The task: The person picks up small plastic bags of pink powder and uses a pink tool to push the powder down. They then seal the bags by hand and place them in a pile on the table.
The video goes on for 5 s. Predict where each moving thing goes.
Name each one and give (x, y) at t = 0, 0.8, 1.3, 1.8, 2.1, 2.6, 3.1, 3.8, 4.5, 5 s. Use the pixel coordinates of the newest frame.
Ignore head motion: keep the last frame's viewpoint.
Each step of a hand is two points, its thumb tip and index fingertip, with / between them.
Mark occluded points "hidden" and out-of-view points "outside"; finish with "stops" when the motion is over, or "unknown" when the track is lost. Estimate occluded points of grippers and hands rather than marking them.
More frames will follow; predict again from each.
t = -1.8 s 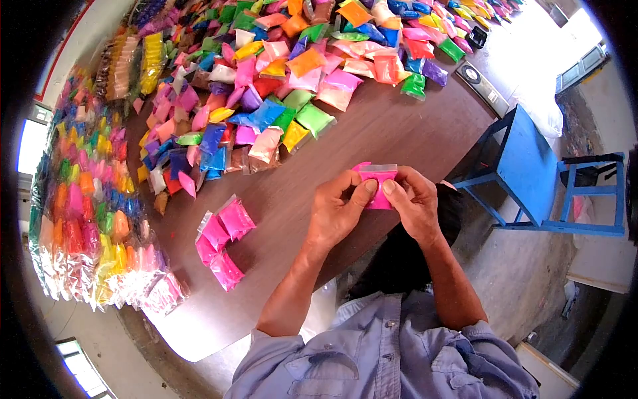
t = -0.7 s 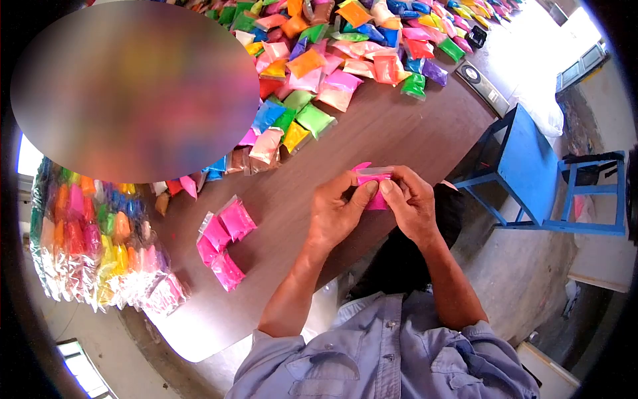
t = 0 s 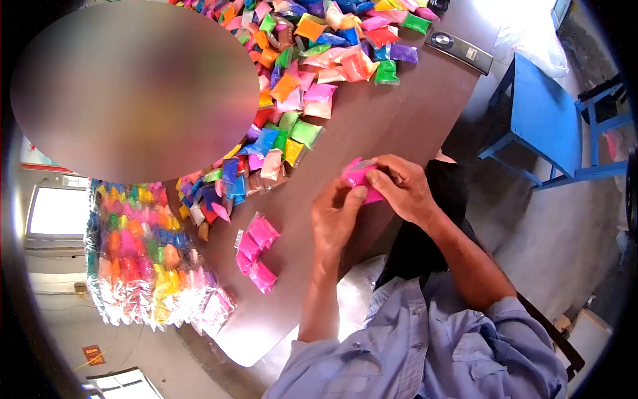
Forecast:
thin pink plastic tool: (353, 165) (330, 173) (360, 183) (367, 179) (364, 167) (357, 186) (355, 187) (360, 186) (372, 176) (363, 179)
left hand: (361, 188)/(357, 182) (324, 181)/(319, 181) (353, 189)/(349, 190) (362, 182)/(356, 181) (357, 169)/(354, 166) (350, 190)/(347, 187) (349, 189)/(344, 187) (356, 191)/(352, 190) (365, 177)/(361, 174) (356, 183)/(353, 180)
right hand: (372, 174)/(368, 167) (375, 181)/(378, 159) (375, 209)/(373, 194) (375, 211)/(370, 192) (376, 208)/(372, 192) (375, 209)/(370, 192) (375, 209)/(370, 193) (381, 190)/(381, 176) (379, 195)/(376, 185) (378, 195)/(379, 187)

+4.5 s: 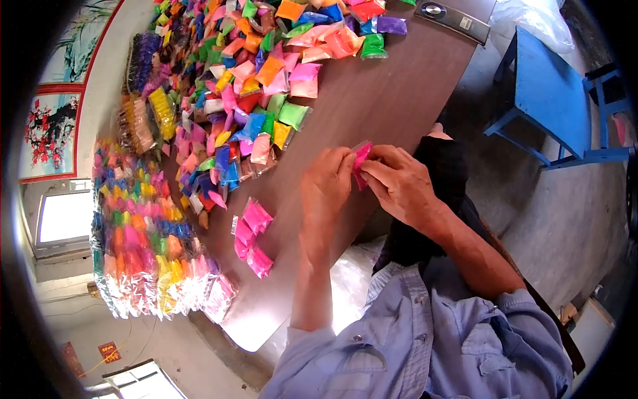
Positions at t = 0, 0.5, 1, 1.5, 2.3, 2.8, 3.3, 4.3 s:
thin pink plastic tool: (360, 155) (351, 159) (339, 160) (331, 177) (326, 182) (346, 186) (322, 178) (315, 225)
left hand: (352, 157)/(348, 154) (343, 163)/(340, 160) (333, 168)/(330, 168) (324, 189)/(322, 189) (324, 194)/(321, 195) (342, 194)/(339, 194) (320, 188)/(317, 188) (311, 236)/(308, 237)
right hand: (367, 175)/(363, 165) (366, 175)/(366, 166) (364, 173)/(364, 164) (362, 171)/(366, 166) (358, 165)/(361, 161) (358, 165)/(360, 160) (359, 167)/(361, 160) (352, 197)/(347, 173)

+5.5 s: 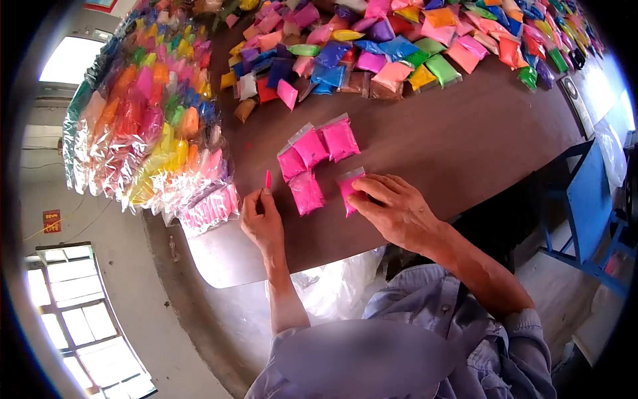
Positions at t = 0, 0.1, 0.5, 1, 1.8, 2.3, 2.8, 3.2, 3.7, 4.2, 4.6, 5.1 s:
small bag of pink powder: (352, 191) (349, 190) (332, 181) (330, 179) (333, 185) stops
thin pink plastic tool: (267, 182) (268, 182) (268, 185) (270, 184) (260, 184) (260, 183) (260, 185) (257, 185) (254, 185) (266, 191) (270, 201) (270, 201)
small bag of pink powder: hidden hidden hidden hidden (572, 59) (572, 59) (566, 58) (578, 66) (474, 123) (460, 151) (462, 150) (453, 147)
left hand: (264, 191)/(261, 192) (264, 191)/(261, 192) (264, 190)/(262, 193) (266, 190)/(262, 190) (266, 191)/(263, 191) (276, 184)/(272, 171) (283, 175)/(280, 167) (271, 189)/(273, 180) (262, 193)/(260, 195) (280, 207)/(275, 198) (471, 153)/(463, 146) (446, 140)/(444, 141)
right hand: (367, 211)/(356, 201) (363, 209)/(352, 197) (347, 198)/(335, 185) (345, 201)/(333, 184) (447, 153)/(449, 138) (581, 79)/(580, 80) (570, 59)/(574, 71) (581, 70)/(583, 76) (484, 129)/(477, 111) (468, 152)/(462, 135) (464, 158)/(462, 134) (468, 153)/(466, 141)

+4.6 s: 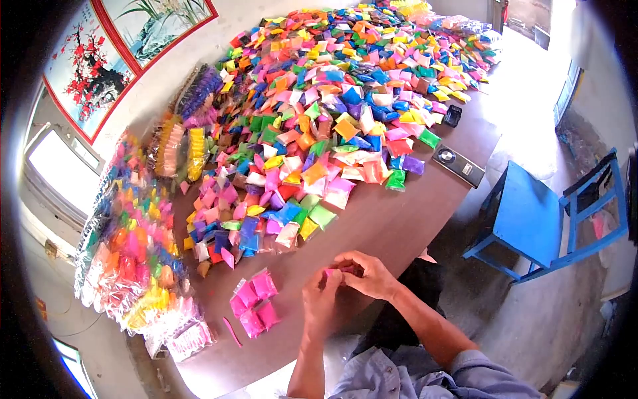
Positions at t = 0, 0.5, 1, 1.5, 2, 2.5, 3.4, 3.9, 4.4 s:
small bag of pink powder: (337, 272) (331, 272) (343, 257) (354, 249) (351, 249) (355, 252) (355, 250) (359, 245) (358, 239)
left hand: (338, 273)/(337, 269) (323, 270)/(326, 269) (344, 255)/(346, 252) (355, 241)/(357, 240) (354, 239)/(357, 241) (353, 241)/(357, 241) (352, 242)/(356, 240) stops
right hand: (340, 277)/(335, 261) (339, 273)/(339, 265) (351, 260)/(351, 254) (364, 242)/(363, 239) (358, 247)/(361, 239) (356, 250)/(359, 243) (361, 249)/(362, 244) (365, 243)/(366, 235) (366, 237)/(368, 227)

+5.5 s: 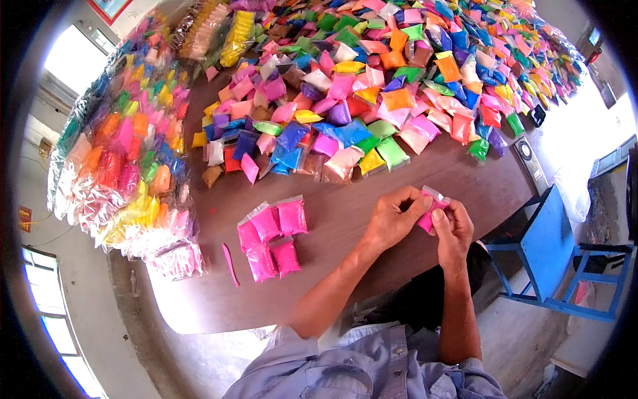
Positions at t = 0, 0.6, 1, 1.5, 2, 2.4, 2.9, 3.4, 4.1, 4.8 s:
small bag of pink powder: (432, 210) (429, 214) (437, 212) (437, 210) (443, 201) (439, 203) (434, 210) (429, 215) (430, 212) (430, 207)
right hand: (437, 211)/(436, 202) (435, 210)/(433, 203) (446, 209)/(443, 201) (444, 206)/(441, 198) (449, 205)/(449, 192) (445, 208)/(447, 193) (443, 212)/(442, 199) (436, 212)/(436, 205) (440, 208)/(437, 205) (439, 206)/(438, 196)

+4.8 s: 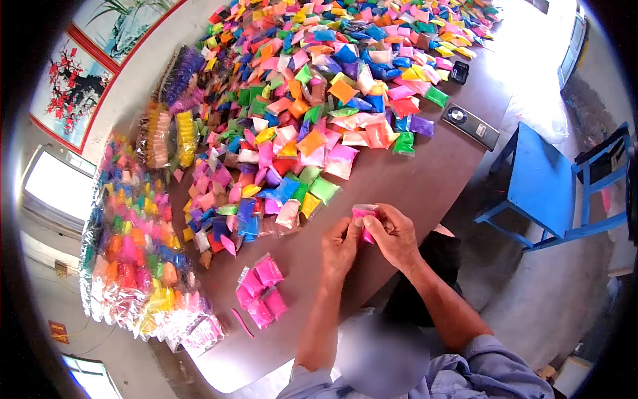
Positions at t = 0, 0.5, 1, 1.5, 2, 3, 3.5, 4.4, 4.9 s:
right hand: (369, 218)/(368, 209) (371, 219)/(369, 210) (372, 220)/(370, 210) (368, 227)/(367, 217) (369, 229)/(367, 220) (371, 224)/(369, 214) (371, 221)/(368, 212) (374, 221)/(373, 212) (373, 222)/(374, 221)

